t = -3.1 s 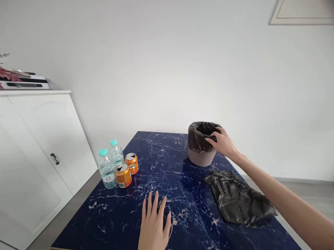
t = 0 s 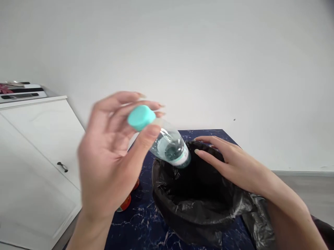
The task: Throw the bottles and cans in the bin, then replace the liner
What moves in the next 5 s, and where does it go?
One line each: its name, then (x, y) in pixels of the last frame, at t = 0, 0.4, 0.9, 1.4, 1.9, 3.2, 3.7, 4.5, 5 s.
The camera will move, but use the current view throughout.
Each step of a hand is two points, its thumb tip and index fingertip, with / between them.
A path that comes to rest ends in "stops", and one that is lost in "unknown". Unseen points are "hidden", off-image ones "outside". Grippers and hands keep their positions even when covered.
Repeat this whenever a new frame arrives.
small mauve waste bin: (197, 198) (197, 198) (197, 198) (197, 198) (197, 198) (197, 198) (197, 198) (197, 198) (197, 191)
clear bottle with teal cap: (164, 140) (188, 162) (180, 177) (194, 196) stops
clear bottle with teal cap: (108, 168) (108, 168) (108, 168) (108, 168) (108, 168) (166, 147) (211, 182) (204, 181) (205, 183)
left hand: (165, 123)/(153, 102) (203, 150)/(197, 130) (186, 169)/(184, 158) (180, 149)/(180, 140) (145, 141)/(154, 137) (169, 151)/(166, 125) (228, 196)/(238, 177) (132, 153)/(129, 151) (117, 171)/(115, 170)
right hand: (198, 149)/(194, 140) (201, 144)/(193, 141) (200, 145)/(196, 139) (198, 147)/(193, 142) (195, 163)/(189, 160) (208, 137)/(206, 138) (213, 139)/(207, 140) (211, 193)/(193, 186) (238, 203)/(193, 174)

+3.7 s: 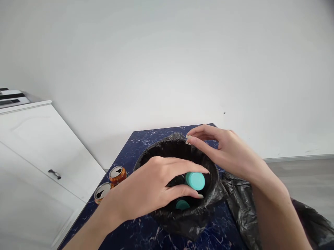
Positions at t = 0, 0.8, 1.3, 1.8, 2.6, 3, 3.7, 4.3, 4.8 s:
small mauve waste bin: (178, 187) (178, 187) (180, 190) (186, 189) (185, 184) stops
black bin liner: (179, 185) (179, 185) (180, 188) (188, 186) stops
clear bottle with teal cap: (192, 179) (184, 179) (184, 180) (187, 185) (198, 187) stops
orange soda can: (104, 194) (104, 194) (104, 194) (104, 198) (95, 204) (145, 154) (176, 170) (163, 174) (164, 168)
orange soda can: (118, 177) (118, 177) (118, 177) (118, 177) (118, 177) (118, 177) (118, 177) (121, 179) (126, 142)
left hand: (200, 193)/(210, 173) (113, 158)/(113, 156) (102, 176)/(102, 175) (110, 182)/(110, 172) (98, 202)/(97, 187) (143, 175)/(127, 138) (142, 144)/(141, 142) (126, 176)/(119, 166) (129, 154)/(109, 128)
right hand: (189, 138)/(186, 139) (183, 192)/(171, 186) (213, 197)/(171, 174) (184, 183)/(177, 183) (187, 155)/(183, 155) (194, 145)/(191, 145) (194, 150)/(189, 152) (174, 170)/(167, 171) (194, 138)/(191, 140)

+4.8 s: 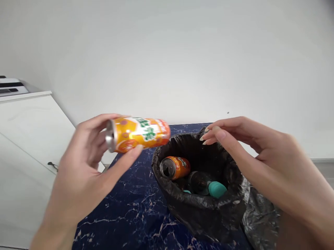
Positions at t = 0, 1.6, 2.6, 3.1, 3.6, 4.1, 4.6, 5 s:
black bin liner: (199, 184) (195, 175) (191, 166) (189, 169) (187, 171) (194, 167) (192, 162) (191, 163)
orange soda can: (138, 134) (196, 160) stops
left hand: (141, 147)/(120, 118) (162, 139)/(169, 144) (139, 136)/(128, 124) (128, 130)/(127, 123) (164, 154)/(167, 132) (155, 130)/(155, 124) (137, 130)/(143, 124) (139, 132)/(135, 133)
right hand: (214, 133)/(207, 135) (212, 127)/(208, 131) (247, 113)/(258, 108) (252, 108)/(260, 109) (223, 136)/(214, 129) (233, 119)/(221, 118) (234, 116)/(240, 117) (252, 115)/(245, 117)

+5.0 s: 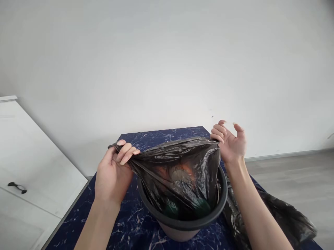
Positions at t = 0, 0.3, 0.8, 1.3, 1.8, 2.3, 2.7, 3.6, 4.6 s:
black bin liner: (178, 175) (178, 175) (180, 175) (180, 173) (182, 182) (181, 179) (183, 181) (189, 177) (181, 177)
left hand: (121, 145)/(116, 147) (124, 150)/(141, 134) (152, 161)/(152, 135) (117, 140)/(126, 146) (123, 145)/(132, 164) (153, 137)/(150, 163) (167, 133)/(171, 157) (176, 198)/(191, 168) (150, 136)/(156, 153)
right hand: (233, 123)/(227, 125) (210, 140)/(203, 140) (217, 143)/(189, 132) (225, 122)/(225, 131) (218, 122)/(199, 134) (191, 139)/(188, 153) (183, 148)/(187, 168) (187, 159)/(189, 177) (220, 111)/(218, 134)

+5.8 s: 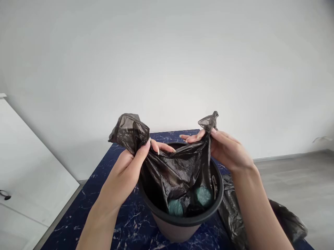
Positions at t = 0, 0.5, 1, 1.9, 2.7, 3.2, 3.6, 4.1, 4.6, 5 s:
black bin liner: (183, 178) (186, 183) (185, 175) (182, 190) (182, 192) (185, 188) (185, 186) (176, 191) stops
left hand: (153, 140)/(159, 155) (155, 141)/(160, 168) (178, 172)/(186, 182) (175, 161)/(177, 181) (171, 161)/(180, 172) (171, 160)/(178, 160) (174, 159)/(166, 139) (174, 161)/(178, 166) (162, 152)/(159, 145) (164, 149)/(157, 145)
right hand: (210, 128)/(198, 139) (204, 125)/(194, 139) (160, 204)/(164, 165) (192, 148)/(173, 156) (190, 173)/(196, 192) (197, 165)/(188, 161) (202, 158)/(197, 153) (196, 162)/(189, 176) (196, 174)/(189, 172) (179, 174)/(170, 162)

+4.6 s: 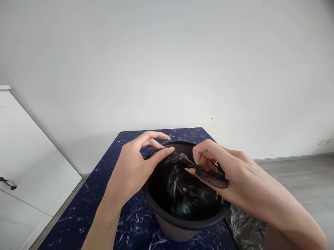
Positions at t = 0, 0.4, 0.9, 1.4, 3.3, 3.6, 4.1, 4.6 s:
small mauve waste bin: (187, 192) (187, 192) (187, 192) (187, 192) (184, 195) (187, 193) (187, 191) (167, 181)
black bin liner: (188, 187) (191, 187) (192, 186) (179, 188) (248, 140) (272, 113) (225, 136) (219, 146)
left hand: (172, 147)/(168, 140) (178, 143)/(168, 139) (189, 155)/(194, 149) (159, 143)/(158, 143) (198, 239)/(158, 122) (193, 232)/(176, 139) (193, 227)/(177, 225) (159, 198)/(149, 200)
right hand: (207, 172)/(202, 169) (189, 170)/(180, 158) (192, 165)/(186, 166) (205, 162)/(205, 158) (318, 117)/(279, 107) outside/(328, 100) (242, 123)/(241, 124) (232, 139)/(230, 140)

